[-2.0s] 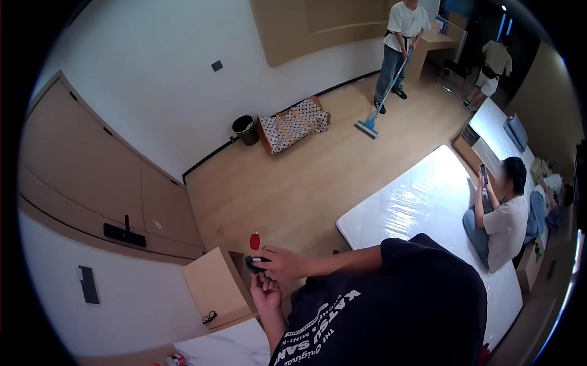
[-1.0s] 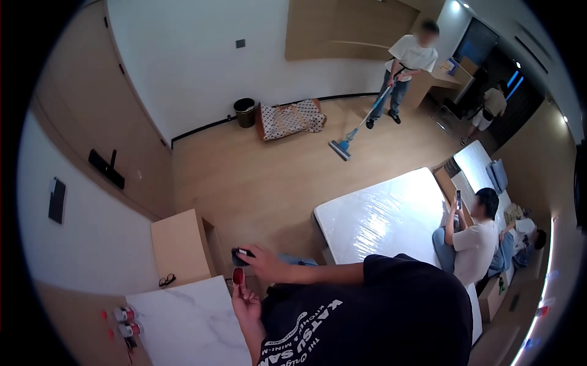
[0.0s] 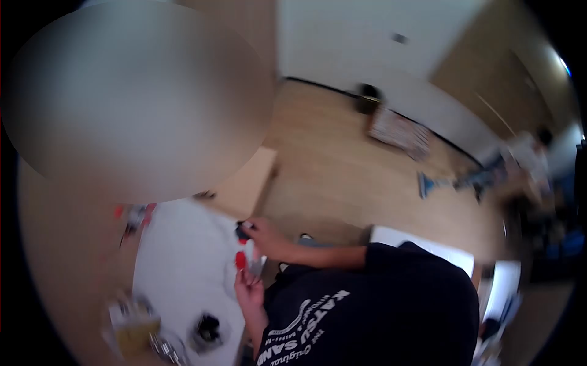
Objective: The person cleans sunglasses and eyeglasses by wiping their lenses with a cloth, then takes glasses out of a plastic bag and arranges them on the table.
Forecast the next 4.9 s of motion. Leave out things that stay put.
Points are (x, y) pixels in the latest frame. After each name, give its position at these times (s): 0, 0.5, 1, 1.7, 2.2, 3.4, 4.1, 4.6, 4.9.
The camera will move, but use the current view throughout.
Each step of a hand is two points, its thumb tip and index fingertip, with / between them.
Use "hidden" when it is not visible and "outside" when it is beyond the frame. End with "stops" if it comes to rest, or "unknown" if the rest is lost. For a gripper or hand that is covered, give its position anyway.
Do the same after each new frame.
red-lens sunglasses: (242, 251) (205, 290) (197, 312) (209, 260) (212, 253) (229, 256) (215, 317) (198, 325) hidden
black and purple cleaning cloth: (244, 231) (223, 291) (220, 259) stops
left hand: (238, 269)/(240, 258) (218, 312)/(219, 305) (200, 337)/(204, 335) (191, 274)/(191, 271) (195, 270)/(196, 271) (223, 272)/(220, 269) (221, 330)/(220, 331) (226, 334)/(225, 336) (224, 328)/(223, 332)
right hand: (254, 238)/(243, 227) (232, 291)/(214, 294) (176, 284)/(178, 289) (217, 244)/(211, 240) (237, 227)/(240, 232) (228, 236)/(234, 240) (204, 303)/(206, 302) (196, 318)/(196, 316) (213, 329)/(209, 323)

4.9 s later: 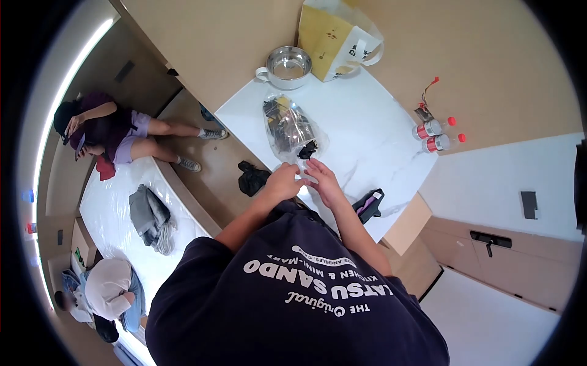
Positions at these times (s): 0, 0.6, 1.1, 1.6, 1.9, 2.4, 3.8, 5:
clear plastic bag: (293, 129) (296, 132) (306, 135) (306, 147) (322, 156) (358, 170) (354, 188) (374, 183)
bunch of black and yellow sunglasses: (291, 127) (293, 130) (306, 135) (307, 144) (320, 153) (348, 168) (335, 187) (346, 175)
left hand: (305, 181)/(297, 174) (304, 164)/(293, 172) (326, 170)/(326, 176) (274, 126)/(260, 123) (292, 133)/(279, 128) (333, 135)/(333, 140) (320, 184)/(330, 190) (340, 164)/(348, 176)
right hand: (310, 169)/(311, 159) (327, 185)/(321, 186) (333, 188)/(329, 187) (334, 182)/(331, 182) (359, 182)/(357, 181) (385, 194)/(384, 196) (369, 202)/(367, 200) (383, 216)/(385, 203)

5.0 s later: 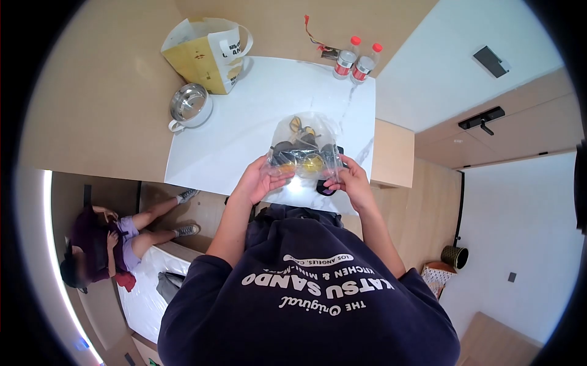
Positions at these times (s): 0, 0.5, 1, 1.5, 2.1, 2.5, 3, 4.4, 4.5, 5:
clear plastic bag: (305, 149) (300, 148) (298, 135) (289, 118) (265, 140) (344, 141) (406, 272) (191, 160) (197, 164) (193, 125)
bunch of black and yellow sunglasses: (303, 154) (304, 144) (302, 133) (297, 136) (299, 131) stops
left hand: (267, 154)/(286, 158) (265, 142)/(284, 150) (254, 121)/(271, 126) (235, 95)/(255, 97) (205, 134)/(242, 124) (305, 167)/(306, 141) (383, 236)/(393, 226) (217, 191)/(210, 169) (208, 192)/(201, 170) (203, 166)/(217, 141)
right hand: (339, 171)/(337, 157) (339, 167)/(336, 150) (340, 148)/(337, 133) (337, 119)/(332, 101) (328, 188)/(306, 185) (369, 188)/(372, 170) (406, 284)/(403, 277) (236, 171)/(240, 169) (240, 167)/(240, 163) (216, 153)/(207, 152)

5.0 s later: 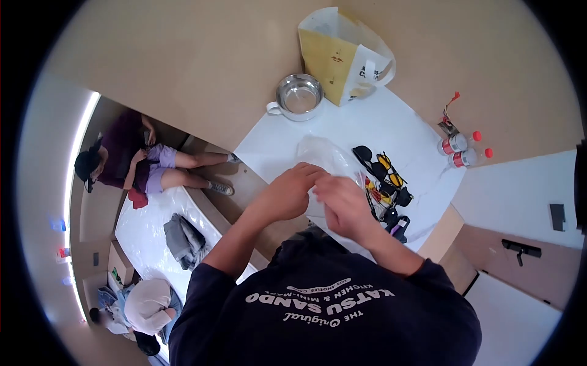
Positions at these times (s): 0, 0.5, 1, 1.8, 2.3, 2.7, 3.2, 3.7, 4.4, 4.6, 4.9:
clear plastic bag: (327, 169) (316, 169) (317, 172) (309, 150) (315, 160) (320, 171) (312, 176) stops
left hand: (301, 192)/(328, 177) (292, 172)/(314, 167) (299, 181)/(318, 174) (301, 165)/(298, 162) (306, 168)/(298, 149) (312, 193)/(308, 176) (377, 224)/(381, 221) (388, 305)/(391, 305) (382, 306)/(383, 307) (384, 289)/(386, 289) (379, 269)/(380, 270)
right hand: (328, 199)/(323, 198) (321, 183)/(314, 181) (323, 176)/(318, 164) (321, 162)/(312, 136) (326, 144)/(322, 144) (318, 200)/(315, 190) (356, 235)/(360, 229) (374, 285)/(374, 283) (363, 286)/(369, 283) (364, 277)/(373, 275) (375, 263)/(383, 259)

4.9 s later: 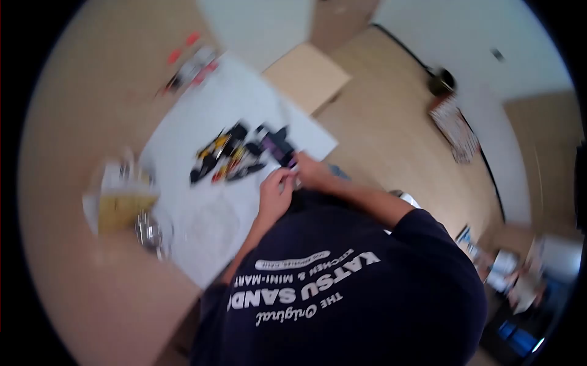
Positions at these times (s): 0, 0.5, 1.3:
left hand: (290, 177)/(292, 174) (237, 197)/(236, 193) (234, 182)/(227, 168)
right hand: (298, 171)/(296, 159) (284, 158)/(290, 152) (291, 164)/(297, 160)

